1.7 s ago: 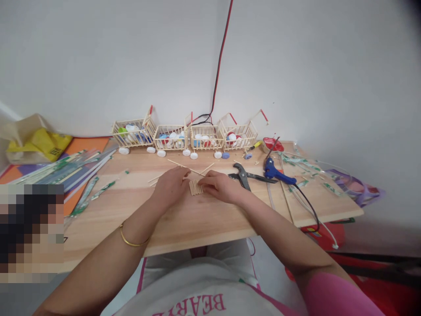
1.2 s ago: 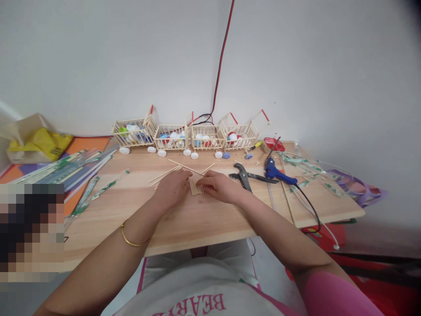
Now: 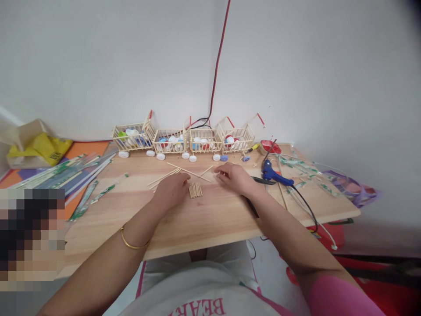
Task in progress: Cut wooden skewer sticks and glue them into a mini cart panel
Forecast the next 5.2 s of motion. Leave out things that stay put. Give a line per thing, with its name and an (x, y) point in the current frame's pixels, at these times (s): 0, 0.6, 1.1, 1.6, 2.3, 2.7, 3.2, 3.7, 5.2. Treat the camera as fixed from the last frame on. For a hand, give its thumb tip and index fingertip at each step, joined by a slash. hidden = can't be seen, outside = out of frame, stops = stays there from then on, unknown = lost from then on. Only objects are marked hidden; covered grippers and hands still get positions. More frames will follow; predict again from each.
wooden skewer piece: (206, 171) (204, 169) (186, 171) (184, 169) (188, 167) (144, 153) (142, 150) (149, 153) (189, 167)
short wooden stick: hidden hidden hidden (200, 187) (191, 179) hidden hidden hidden (194, 178)
left hand: (187, 183)/(190, 179) (188, 180)/(189, 180) (189, 168)/(188, 173) (190, 173)/(188, 169) (193, 172)/(193, 175) (153, 153)/(152, 157) (148, 150)/(149, 154) (156, 152)/(158, 157) (193, 173)/(193, 174)
right hand: (220, 175)/(214, 172) (211, 170)/(210, 172) (197, 180)/(195, 178) (203, 196)/(201, 186) (193, 187)/(189, 166) (219, 183)/(215, 170) (187, 178)/(178, 172) (176, 171)/(171, 170) (197, 181)/(195, 178)

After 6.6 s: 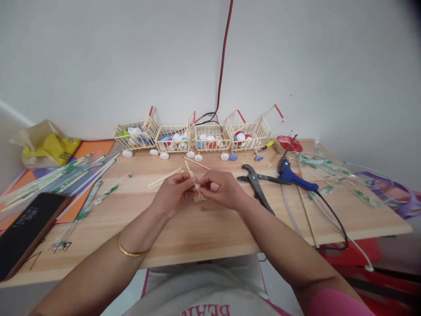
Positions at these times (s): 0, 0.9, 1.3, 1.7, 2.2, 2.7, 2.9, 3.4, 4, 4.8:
dark metal cutter: (255, 181) (255, 181) (255, 181) (255, 181) (255, 181) (255, 181) (255, 181) (257, 184) (249, 194) (234, 206)
wooden skewer piece: (191, 174) (202, 178) (205, 175) (201, 176) (194, 176) (195, 175) (193, 175) (197, 178) (205, 188) (213, 197)
short wooden stick: (196, 184) hidden hidden hidden (197, 186) (197, 185) (195, 184) (199, 187) (203, 199) hidden
left hand: (199, 179)/(196, 182) (206, 190)/(206, 192) (206, 187)/(210, 186) (206, 186)/(208, 186) (200, 181)/(203, 181) (199, 181)/(203, 180) (198, 180)/(199, 180) (202, 183)/(203, 183) (208, 194)/(209, 200) (213, 206)/(217, 212)
right hand: (200, 189)/(199, 189) (202, 185)/(203, 187) (204, 181)/(207, 184) (202, 183)/(203, 180) (200, 192)/(199, 182) (199, 192)/(200, 183) (198, 197)/(197, 172) (261, 206)/(268, 173) (253, 218)/(246, 191) (247, 227)/(234, 196)

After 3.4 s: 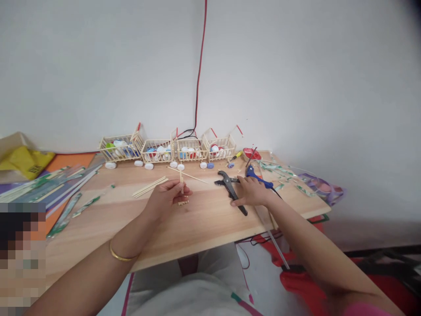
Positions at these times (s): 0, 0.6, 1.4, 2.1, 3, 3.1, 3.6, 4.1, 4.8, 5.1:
dark metal cutter: (230, 186) (222, 190) (211, 200) (208, 198) (208, 199) (208, 199) (230, 188) (229, 184) (227, 180) (227, 180)
wooden skewer piece: (182, 182) (188, 188) (195, 194) (194, 193) (195, 198) (195, 201) (190, 197) (181, 186) (181, 184) (175, 178)
short wooden stick: (183, 189) (187, 196) hidden hidden hidden hidden (190, 198) (182, 187) (183, 185) (187, 179)
left hand: (185, 184)/(186, 186) (190, 191)/(192, 197) (195, 201)/(198, 206) (195, 199)/(196, 205) (198, 200)/(197, 208) (199, 200)/(197, 207) (193, 193)/(193, 196) (184, 185)/(183, 187) (186, 185)/(184, 188) (178, 180)/(179, 181)
right hand: (234, 204)/(238, 177) (226, 209)/(220, 189) (222, 216)/(211, 193) (219, 210)/(210, 194) (216, 209)/(216, 202) (216, 208)/(218, 203) (229, 198)/(241, 192) (224, 193)/(237, 178) (180, 180)/(182, 183) (188, 170)/(189, 173)

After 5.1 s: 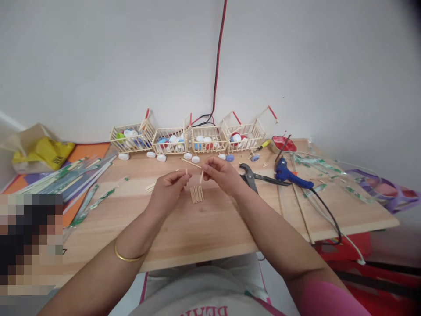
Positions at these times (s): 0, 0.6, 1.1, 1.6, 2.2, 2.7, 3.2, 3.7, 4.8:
long wooden skewer: (192, 163) (192, 163) (192, 163) (192, 163) (192, 163) (192, 163) (192, 163) (200, 172) (175, 155)
wooden skewer piece: (187, 174) (190, 192) (189, 195) hidden hidden hidden hidden hidden hidden
short wooden stick: (201, 176) (210, 194) (208, 202) (199, 204) (206, 198) (204, 189) (191, 178) (191, 179) (195, 188)
left hand: (190, 177)/(192, 178) (191, 189)/(193, 183) (194, 205)/(194, 185) (189, 200)/(191, 189) (193, 190)/(199, 192) (201, 189)/(205, 186) (197, 182)/(196, 184) (197, 183)/(194, 185) (196, 182)/(197, 181)
right hand: (202, 166)/(204, 169) (209, 186)/(208, 189) (205, 195)/(205, 198) (196, 197)/(197, 201) (204, 192)/(204, 194) (202, 180)/(203, 181) (221, 159)/(219, 162) (225, 177)/(223, 180) (197, 182)/(198, 182)

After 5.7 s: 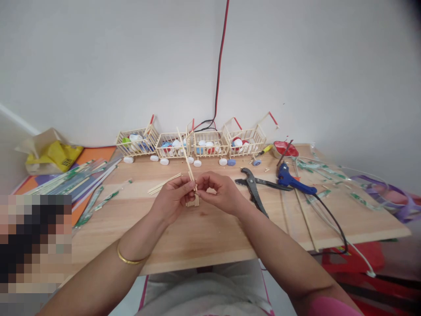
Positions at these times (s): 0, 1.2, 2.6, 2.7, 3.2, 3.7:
long wooden skewer: (187, 159) (181, 157) (205, 160) stops
short wooden stick: (194, 186) (194, 185) (205, 190) stops
left hand: (196, 184)/(195, 185) (199, 186)/(197, 190) (204, 198)/(207, 178) stops
right hand: (200, 192)/(197, 187) (199, 192)/(198, 187) (204, 183)/(206, 188) stops

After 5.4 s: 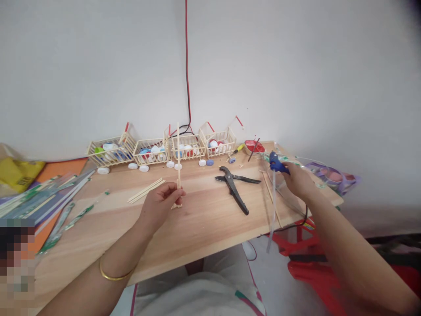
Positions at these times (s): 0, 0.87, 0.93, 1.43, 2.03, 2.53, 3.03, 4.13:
blue hot glue gun: (278, 164) (265, 167) (265, 167) (265, 167) (269, 168) (265, 174) (262, 173) hidden
right hand: (283, 172)/(281, 164) (264, 184)/(265, 177) (264, 183)/(266, 178) (265, 184)/(265, 176) (267, 176)/(269, 173) (269, 174)/(271, 174) (268, 169)/(269, 171) (251, 168)/(252, 167)

